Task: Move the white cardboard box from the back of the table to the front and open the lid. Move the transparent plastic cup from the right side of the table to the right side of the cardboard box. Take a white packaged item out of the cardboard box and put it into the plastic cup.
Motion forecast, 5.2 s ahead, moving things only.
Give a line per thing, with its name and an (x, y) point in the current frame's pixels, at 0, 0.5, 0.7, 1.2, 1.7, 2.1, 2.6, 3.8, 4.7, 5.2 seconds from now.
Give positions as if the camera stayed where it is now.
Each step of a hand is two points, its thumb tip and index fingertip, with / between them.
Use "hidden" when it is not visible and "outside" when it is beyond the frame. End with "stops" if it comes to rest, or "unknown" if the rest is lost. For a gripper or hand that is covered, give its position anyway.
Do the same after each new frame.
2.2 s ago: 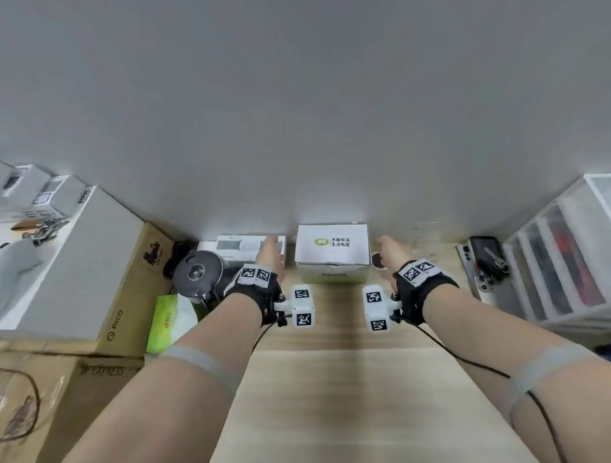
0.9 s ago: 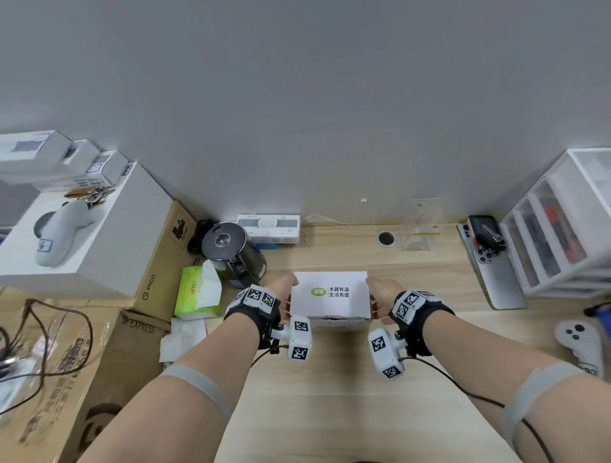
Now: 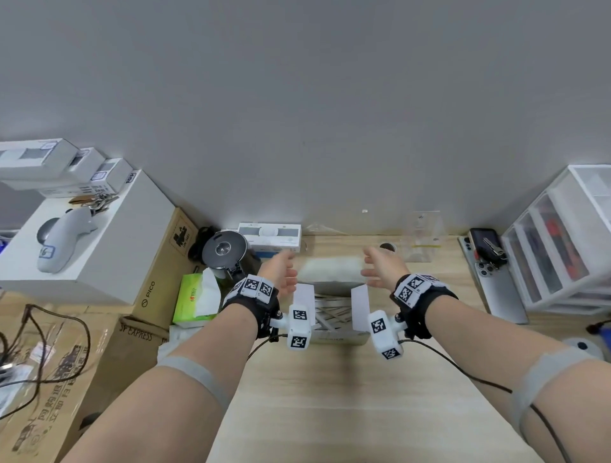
transparent plastic cup: (422, 237) (422, 237) (422, 237) (422, 237) (422, 237) (422, 237) (430, 224) (427, 325) stops
left hand: (294, 254)/(295, 267) (327, 303)/(292, 286) (319, 308)/(287, 289) (284, 285)/(271, 277) (296, 300)/(292, 300) (309, 266)/(301, 266) (331, 274)/(327, 276) (320, 309)/(314, 312) (297, 306)/(286, 311) (296, 303)/(291, 316)
right hand: (364, 250)/(362, 253) (338, 311)/(366, 282) (344, 316)/(366, 283) (368, 285)/(383, 268) (364, 305)/(370, 310) (383, 254)/(388, 253) (415, 241)/(423, 230) (405, 288)/(412, 293) (331, 329)/(326, 302) (333, 326)/(329, 312)

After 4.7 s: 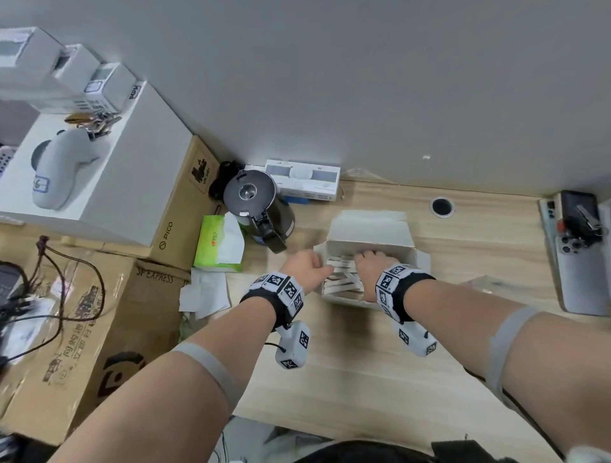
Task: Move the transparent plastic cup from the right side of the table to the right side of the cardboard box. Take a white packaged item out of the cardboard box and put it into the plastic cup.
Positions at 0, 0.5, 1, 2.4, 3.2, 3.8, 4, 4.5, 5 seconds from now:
white cardboard box: (368, 267) (371, 266) (368, 272) (408, 283) (408, 283) (408, 283) (408, 283) (408, 283) (365, 276)
first bunch of white wrapped sticks: hidden hidden (344, 285) (491, 189) (541, 270) (518, 293) (516, 292) (502, 291) (502, 291)
left hand: (330, 267)/(318, 272) (329, 264)/(322, 278) (323, 274)/(321, 284) (528, 204)/(510, 186) (563, 273)/(552, 263) (519, 289)/(520, 272) (516, 291)/(513, 269) (438, 246)/(424, 248) (331, 268)/(328, 268)
right hand: (365, 294)/(362, 263) (368, 291)/(364, 274) (372, 294)/(368, 291) (471, 229)/(469, 241) (524, 294)/(513, 301) (505, 322)/(508, 273) (502, 323)/(504, 271) (452, 271)/(455, 230) (387, 288)/(381, 285)

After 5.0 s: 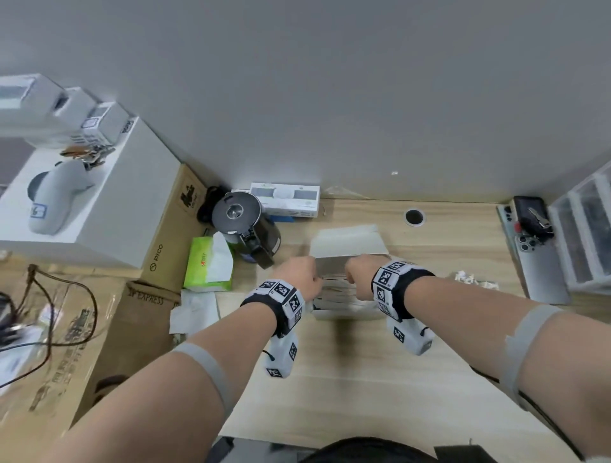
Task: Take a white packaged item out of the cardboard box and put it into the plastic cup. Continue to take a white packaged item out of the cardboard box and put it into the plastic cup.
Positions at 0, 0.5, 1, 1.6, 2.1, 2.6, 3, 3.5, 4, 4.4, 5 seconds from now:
white cardboard box: (346, 279) (341, 273) (348, 272) (350, 271) (350, 272) (347, 273) (349, 275) (352, 270) (366, 271) stops
second bunch of white wrapped sticks: hidden hidden hidden hidden hidden (328, 297) (332, 295) (333, 279) (337, 267) (333, 244) (331, 238)
single white wrapped stick: hidden hidden hidden hidden hidden (380, 246) (391, 232) (408, 234) (409, 252) (409, 252) (385, 272)
left hand: (316, 277)/(313, 278) (324, 272)/(324, 274) (326, 274)/(328, 276) (326, 267)/(327, 269) (327, 266)/(327, 269) (325, 270)/(327, 271) (330, 269)/(329, 272) (326, 249)/(314, 266) (341, 242)/(328, 264) (358, 258)/(345, 253) (347, 221)/(350, 239)
right hand: (369, 292)/(364, 290) (364, 288)/(365, 283) (361, 306)/(351, 283) (357, 287)/(348, 274) (361, 304)/(346, 278) (362, 296)/(349, 283) (360, 292)/(346, 282) (354, 286)/(345, 278) (342, 279)/(334, 263) (327, 265)/(323, 254) (382, 241)/(384, 231)

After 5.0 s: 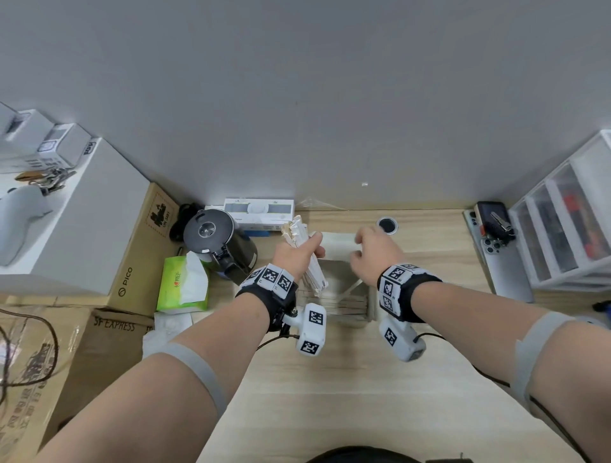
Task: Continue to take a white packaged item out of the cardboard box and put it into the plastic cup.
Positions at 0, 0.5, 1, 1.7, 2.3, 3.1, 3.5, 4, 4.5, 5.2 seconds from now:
transparent plastic cup: (432, 299) (432, 299) (432, 299) (432, 299) (432, 299) (430, 315) (435, 308) (433, 304) (429, 307) (412, 296)
second bunch of white wrapped sticks: (305, 252) (308, 263) (334, 257) (449, 234) (492, 251) (460, 287) (456, 272) (458, 267) (449, 290) (426, 291)
single white wrapped stick: (353, 286) (354, 292) (357, 264) hidden hidden hidden hidden hidden hidden hidden
left hand: (320, 235)/(323, 252) (321, 247)/(322, 262) (355, 262)/(347, 261) (456, 254)/(455, 251) (487, 281)/(484, 282) (442, 337)/(429, 288) (477, 310)/(442, 289) (478, 310)/(441, 292) (451, 335)/(426, 294) (429, 322)/(426, 282)
right hand: (354, 253)/(357, 242) (380, 267)/(373, 263) (358, 255)/(358, 246) (438, 239)/(435, 226) (473, 256)/(486, 260) (440, 275)/(449, 268) (441, 253)/(445, 244) (437, 247)/(455, 250) (437, 292)/(444, 283) (423, 300)/(426, 265)

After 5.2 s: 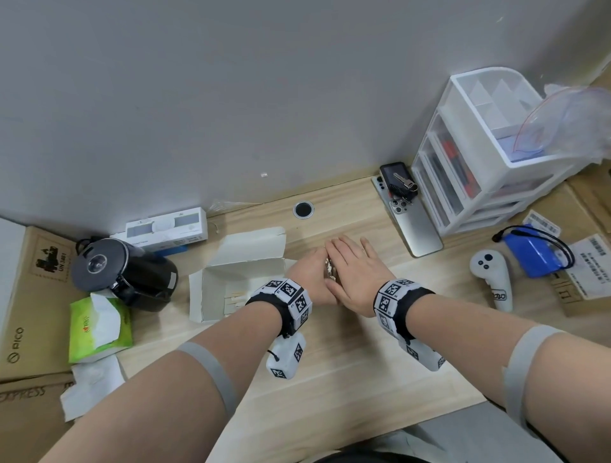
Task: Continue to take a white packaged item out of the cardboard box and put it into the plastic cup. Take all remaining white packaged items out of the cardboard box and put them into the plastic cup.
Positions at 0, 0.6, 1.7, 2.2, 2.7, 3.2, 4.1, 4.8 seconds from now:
white cardboard box: (241, 284) (241, 284) (223, 285) (221, 286) (212, 286) (214, 285) (214, 284) (204, 288)
third bunch of white wrapped sticks: (236, 303) (236, 303) (236, 303) (236, 303) (236, 303) (236, 303) (223, 314) (216, 312)
left hand: (344, 296)/(338, 258) (243, 272)/(247, 271) (215, 305)/(221, 295) (214, 305)/(222, 298) (206, 284)/(214, 288) (207, 283)/(215, 286) (207, 281)/(215, 285) (192, 289)/(181, 298)
right hand: (328, 278)/(330, 242) (306, 199)/(302, 191) (269, 308)/(254, 288) (267, 311)/(253, 288) (261, 298)/(254, 297) (258, 295)/(254, 298) (264, 310)/(266, 309) (256, 307)/(247, 300)

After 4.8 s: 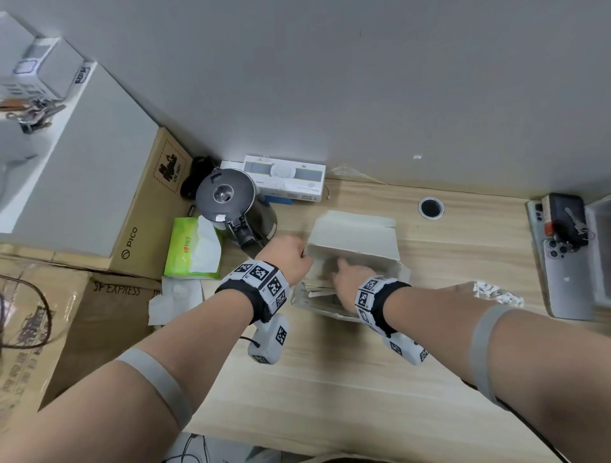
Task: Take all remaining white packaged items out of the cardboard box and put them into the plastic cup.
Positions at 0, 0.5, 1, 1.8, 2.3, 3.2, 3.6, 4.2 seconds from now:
white cardboard box: (349, 275) (348, 276) (350, 278) (352, 279) (354, 283) (357, 283) stops
third bunch of white wrapped sticks: (320, 288) (318, 293) (322, 293) (329, 293) (332, 310) (331, 309) (332, 306) (335, 294)
left hand: (304, 256)/(295, 262) (303, 256)/(296, 265) (301, 261)/(297, 266) (304, 267)/(304, 273) (305, 269)/(303, 273) (305, 266)/(304, 273) (307, 268)/(306, 275) (309, 271)/(307, 278)
right hand: (355, 297)/(342, 283) (345, 298)/(336, 282) (353, 305)/(348, 290) (363, 292)/(361, 294) (360, 309)/(362, 313) (349, 316)/(350, 310) (356, 312)/(357, 308) (375, 310)/(362, 291)

